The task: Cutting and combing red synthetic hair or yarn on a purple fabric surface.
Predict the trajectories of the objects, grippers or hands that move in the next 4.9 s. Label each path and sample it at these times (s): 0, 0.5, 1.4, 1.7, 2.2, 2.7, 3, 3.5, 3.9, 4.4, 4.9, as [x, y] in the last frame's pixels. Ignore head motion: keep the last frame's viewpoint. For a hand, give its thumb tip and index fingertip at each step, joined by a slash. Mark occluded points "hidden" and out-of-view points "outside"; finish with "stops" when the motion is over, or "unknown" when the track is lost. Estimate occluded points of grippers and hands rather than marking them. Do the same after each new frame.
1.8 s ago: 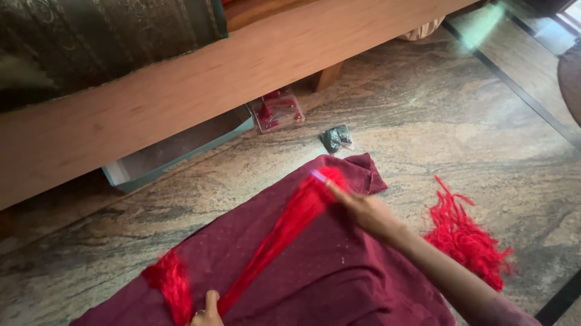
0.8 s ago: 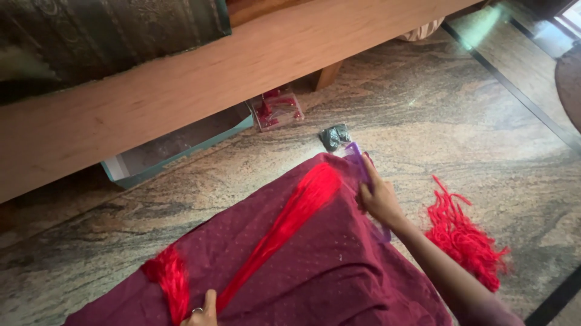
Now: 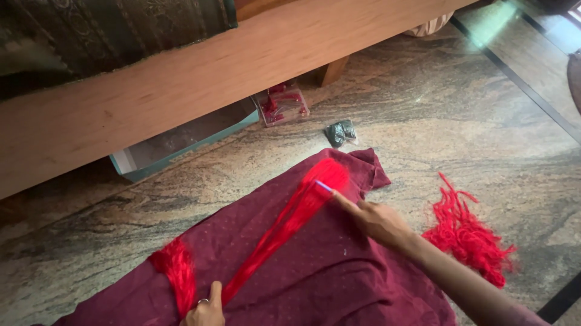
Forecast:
purple comb: [340, 197] [340, 190] [324, 189] [354, 185] [357, 191] [358, 183] [346, 184] [350, 173] [350, 173] [343, 181] [363, 179]
left hand: [213, 303]/[216, 281] [215, 305]/[219, 281] [220, 304]/[222, 282] [220, 306]/[223, 287] [210, 292]/[214, 282] [214, 306]/[219, 280] [213, 308]/[219, 280] [212, 309]/[217, 281] [210, 308]/[217, 282] [206, 313]/[212, 284] [202, 310]/[208, 292]
right hand: [355, 203]/[341, 180] [354, 212]/[331, 193] [344, 202]/[320, 186] [350, 192]/[346, 162] [355, 196]/[351, 168] [354, 191]/[353, 166] [356, 197]/[342, 176] [361, 189]/[353, 163] [356, 186]/[350, 161] [355, 190]/[345, 174] [359, 189]/[361, 161]

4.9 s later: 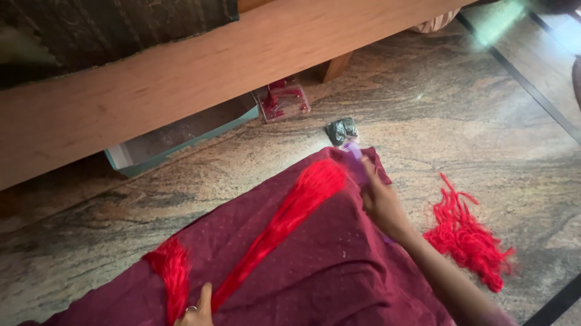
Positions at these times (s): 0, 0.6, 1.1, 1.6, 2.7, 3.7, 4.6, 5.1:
purple comb: [365, 177] [375, 173] [342, 185] [351, 177] [340, 184] [368, 186] [374, 184] [341, 205]
left hand: [201, 304]/[207, 287] [203, 304]/[209, 283] [203, 308]/[209, 283] [191, 301]/[198, 289] [203, 301]/[200, 286] [201, 305]/[195, 285] [197, 305]/[193, 284] [197, 313]/[196, 280]
right hand: [361, 187]/[364, 158] [366, 183]/[367, 176] [343, 193]/[346, 190] [355, 185]/[356, 184] [362, 189]/[358, 187] [370, 196]/[369, 192] [372, 202]/[372, 195] [353, 228]/[351, 222]

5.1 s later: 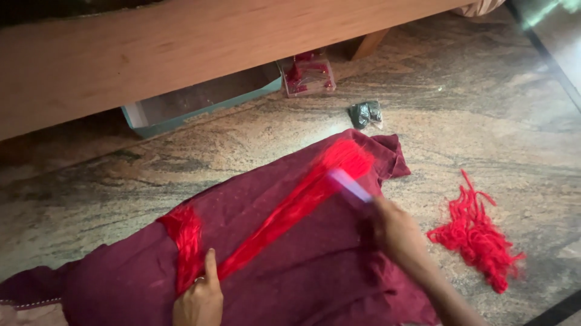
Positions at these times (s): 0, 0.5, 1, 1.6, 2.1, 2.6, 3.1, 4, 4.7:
long red thread bundle: [281, 218] [282, 220] [284, 221] [282, 224] [280, 226] [281, 225] [280, 225] [278, 231] [273, 238]
purple comb: [360, 194] [360, 195] [381, 187] [412, 184] [391, 180] [294, 236] [344, 188] [375, 176] [400, 188]
left hand: [207, 282]/[209, 251] [208, 282]/[214, 255] [210, 281]/[217, 256] [210, 282]/[215, 258] [209, 282]/[214, 261] [209, 282]/[214, 260] [209, 281]/[214, 261] [206, 280]/[208, 265] [191, 287]/[194, 273]
right hand: [371, 218]/[369, 211] [375, 210]/[372, 202] [389, 206]/[386, 202] [406, 192]/[404, 189] [388, 186]/[385, 182] [338, 235]/[324, 222] [375, 205]/[367, 192] [386, 194]/[384, 189] [398, 204]/[396, 199]

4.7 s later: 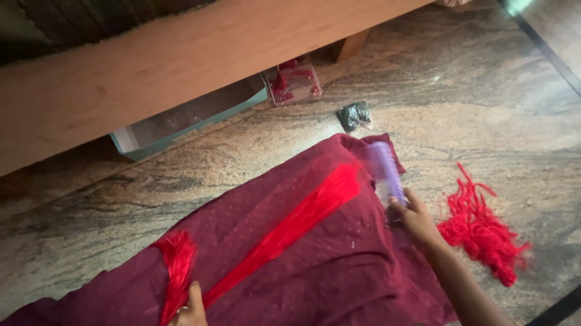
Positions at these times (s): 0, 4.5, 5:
purple comb: [393, 186] [379, 228] [379, 228]
right hand: [393, 202]/[390, 197] [411, 236]/[426, 218] [421, 218]/[432, 207]

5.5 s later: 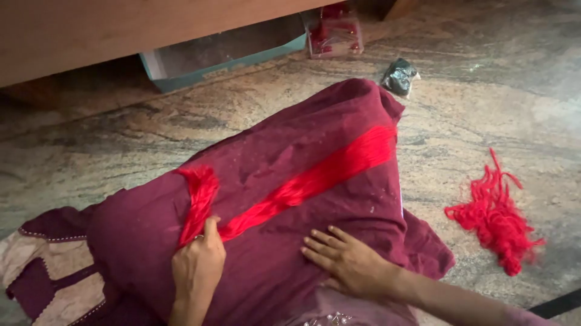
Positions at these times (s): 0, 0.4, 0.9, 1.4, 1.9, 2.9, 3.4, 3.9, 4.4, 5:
long red thread bundle: [277, 201] [276, 201] [277, 200] [278, 201] [275, 201] [296, 183] [264, 191] [260, 191] [245, 196] [243, 193]
black-handled scissors: hidden hidden hidden hidden outside [353, 253] [353, 253] [353, 234] [379, 242] [390, 204]
left hand: [212, 230]/[214, 221] [212, 230]/[213, 221] [214, 228]/[214, 221] [216, 229]/[215, 222] [214, 228]/[213, 221] [210, 209]/[203, 190] [190, 202]/[187, 188] [181, 206]/[182, 199] [154, 225]/[159, 210] [153, 220]/[157, 211]
right hand: [321, 286]/[304, 248] [337, 280]/[318, 265] [340, 281]/[333, 269] [380, 295]/[381, 278] outside [225, 228]/[204, 183] [367, 152]/[357, 152] [391, 250]/[380, 241] [399, 290]/[388, 258] [396, 254]/[391, 236]

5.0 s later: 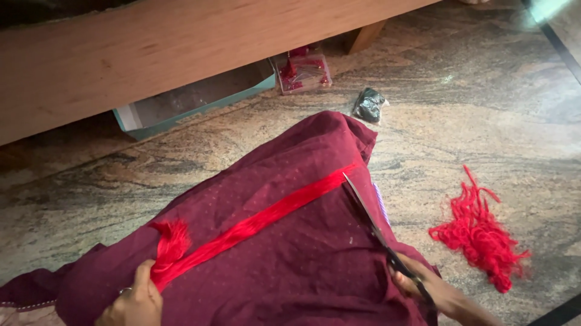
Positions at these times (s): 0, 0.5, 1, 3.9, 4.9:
long red thread bundle: [236, 234] [234, 232] [222, 252] [236, 247] [221, 202]
black-handled scissors: [381, 238] [373, 216] [348, 284] hidden hidden
left hand: [144, 276]/[148, 265] [142, 276]/[146, 268] [103, 298]/[112, 286] [140, 270]/[139, 252] [148, 194]/[155, 186]
right hand: [397, 279]/[389, 259] [379, 250]/[389, 253] [387, 315]/[383, 290] [273, 115]/[266, 110] [281, 165]/[281, 172]

